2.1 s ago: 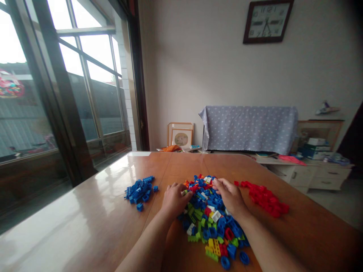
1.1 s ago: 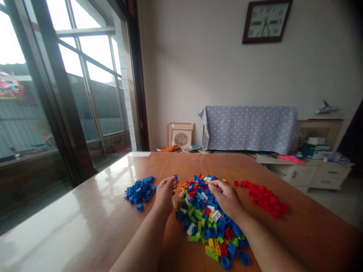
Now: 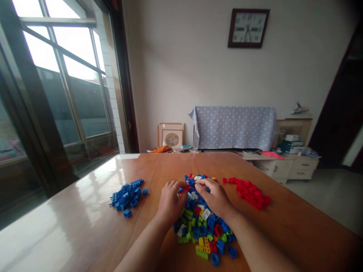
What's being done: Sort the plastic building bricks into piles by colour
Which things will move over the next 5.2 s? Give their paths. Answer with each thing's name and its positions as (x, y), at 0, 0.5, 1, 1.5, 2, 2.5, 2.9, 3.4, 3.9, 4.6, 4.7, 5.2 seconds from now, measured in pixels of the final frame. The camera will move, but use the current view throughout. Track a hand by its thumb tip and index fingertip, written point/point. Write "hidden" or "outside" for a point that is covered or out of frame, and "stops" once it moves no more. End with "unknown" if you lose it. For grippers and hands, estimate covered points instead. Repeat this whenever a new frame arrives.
pile of mixed-colour bricks: (201, 220) (201, 220) (201, 220) (201, 220) (201, 220) (203, 222) (203, 222) (203, 221) (206, 214) (201, 204) (200, 205) (204, 211)
left hand: (186, 192)/(188, 189) (191, 193)/(192, 189) (183, 190)/(183, 187) (191, 198)/(193, 190) (191, 197)/(192, 187) (193, 203)/(192, 184) (193, 205)/(192, 184) (196, 205)/(193, 188) (199, 203)/(196, 190) outside/(239, 225) (236, 259)/(236, 220) (205, 207)/(204, 194)
right hand: (198, 186)/(196, 184) (197, 189)/(196, 191) (238, 173)/(240, 177) (213, 175)/(211, 178) (200, 187)/(197, 184) (196, 194)/(194, 184) (196, 195)/(195, 195) (200, 187)/(197, 182) (242, 178)/(231, 173) (231, 173)/(223, 174) (229, 173)/(221, 175) (220, 172)/(215, 176)

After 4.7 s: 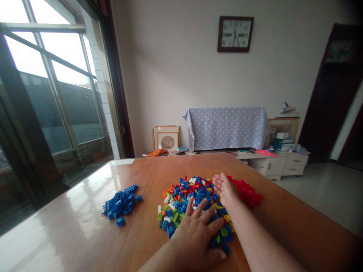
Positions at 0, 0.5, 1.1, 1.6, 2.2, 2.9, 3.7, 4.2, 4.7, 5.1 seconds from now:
pile of mixed-colour bricks: (194, 208) (199, 214) (198, 215) (194, 216) (194, 218) (193, 215) stops
small blue brick: hidden hidden hidden hidden hidden hidden (176, 191) (157, 189) (141, 188) (141, 188)
left hand: (228, 261)/(228, 221) (199, 210)/(198, 197) (181, 194)/(177, 186) (174, 187)/(177, 191) (180, 189)/(185, 186) (188, 211)/(193, 202) (177, 188)/(177, 189) (135, 195)/(141, 190) unknown
right hand: (222, 174)/(215, 176) (213, 174)/(209, 178) (206, 179)/(203, 181) (195, 187)/(193, 185) (195, 185)/(188, 182) (202, 181)/(199, 185) (200, 187)/(200, 193) (201, 185)/(201, 192) (200, 190)/(200, 195) (194, 193)/(189, 192)

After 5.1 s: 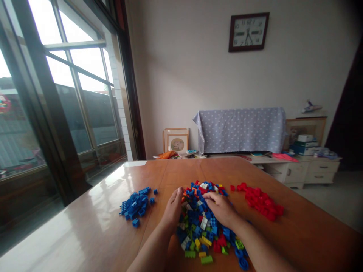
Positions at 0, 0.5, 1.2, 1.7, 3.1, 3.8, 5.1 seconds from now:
small blue brick: hidden hidden hidden hidden (198, 199) (154, 191) hidden
left hand: (181, 189)/(186, 188) (197, 209)/(198, 201) (172, 189)/(174, 190) (158, 196)/(158, 193) (197, 200)/(198, 199) (154, 190)/(156, 191) (172, 201)/(172, 193)
right hand: (207, 200)/(202, 197) (207, 201)/(207, 204) (208, 196)/(208, 201) (210, 194)/(210, 200) (202, 203)/(201, 200) (210, 194)/(207, 192) (213, 192)/(211, 192)

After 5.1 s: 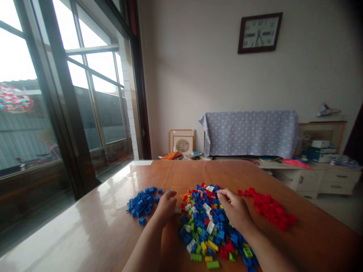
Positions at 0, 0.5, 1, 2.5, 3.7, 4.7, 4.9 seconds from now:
small white brick: hidden hidden hidden hidden (214, 205) (220, 206) (223, 195)
left hand: (178, 202)/(178, 194) (169, 190)/(164, 186) (180, 193)/(182, 194) (209, 221)/(207, 199) (205, 208)/(208, 202) (208, 219)/(213, 209) (209, 217)/(213, 209)
right hand: (220, 195)/(218, 195) (225, 192)/(222, 191) (226, 190)/(224, 190) (213, 202)/(212, 196) (220, 218)/(218, 214) (221, 206)/(222, 207) (224, 196)/(223, 197)

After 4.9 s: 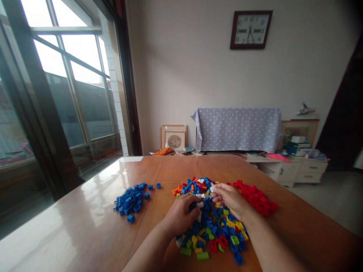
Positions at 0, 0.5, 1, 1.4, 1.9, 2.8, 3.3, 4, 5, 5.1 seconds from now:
left hand: (199, 210)/(203, 202) (199, 207)/(201, 200) (185, 191)/(187, 189) (173, 191)/(175, 189) (176, 201)/(175, 203) (185, 202)/(189, 197) (189, 210)/(194, 202) (195, 202)/(196, 196) (151, 185)/(157, 186) (147, 187)/(155, 185)
right hand: (214, 189)/(213, 190) (213, 184)/(212, 190) (215, 183)/(215, 191) (215, 184)/(214, 186) (223, 180)/(221, 182) (205, 203)/(201, 200) (207, 197)/(203, 196) (201, 204)/(196, 197) (208, 188)/(205, 188) (208, 188)/(204, 188)

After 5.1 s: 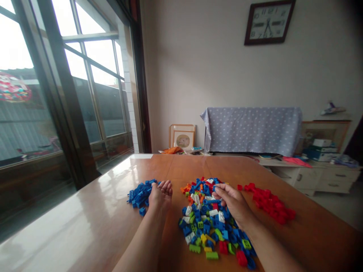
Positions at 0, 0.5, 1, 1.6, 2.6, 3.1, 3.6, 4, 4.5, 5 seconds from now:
small blue brick: (214, 187) (208, 192) hidden hidden hidden hidden hidden hidden hidden hidden
left hand: (158, 183)/(165, 182) (199, 187)/(200, 192) (187, 183)/(188, 186) (174, 185)/(174, 182) (183, 179)/(180, 177) unknown
right hand: (218, 188)/(214, 188) (210, 197)/(209, 192) (210, 198)/(208, 189) (217, 191)/(215, 189) (226, 187)/(222, 184) (226, 185)/(222, 184) (227, 185)/(222, 185) (227, 185)/(222, 186) (219, 195)/(217, 197) (221, 196)/(215, 195)

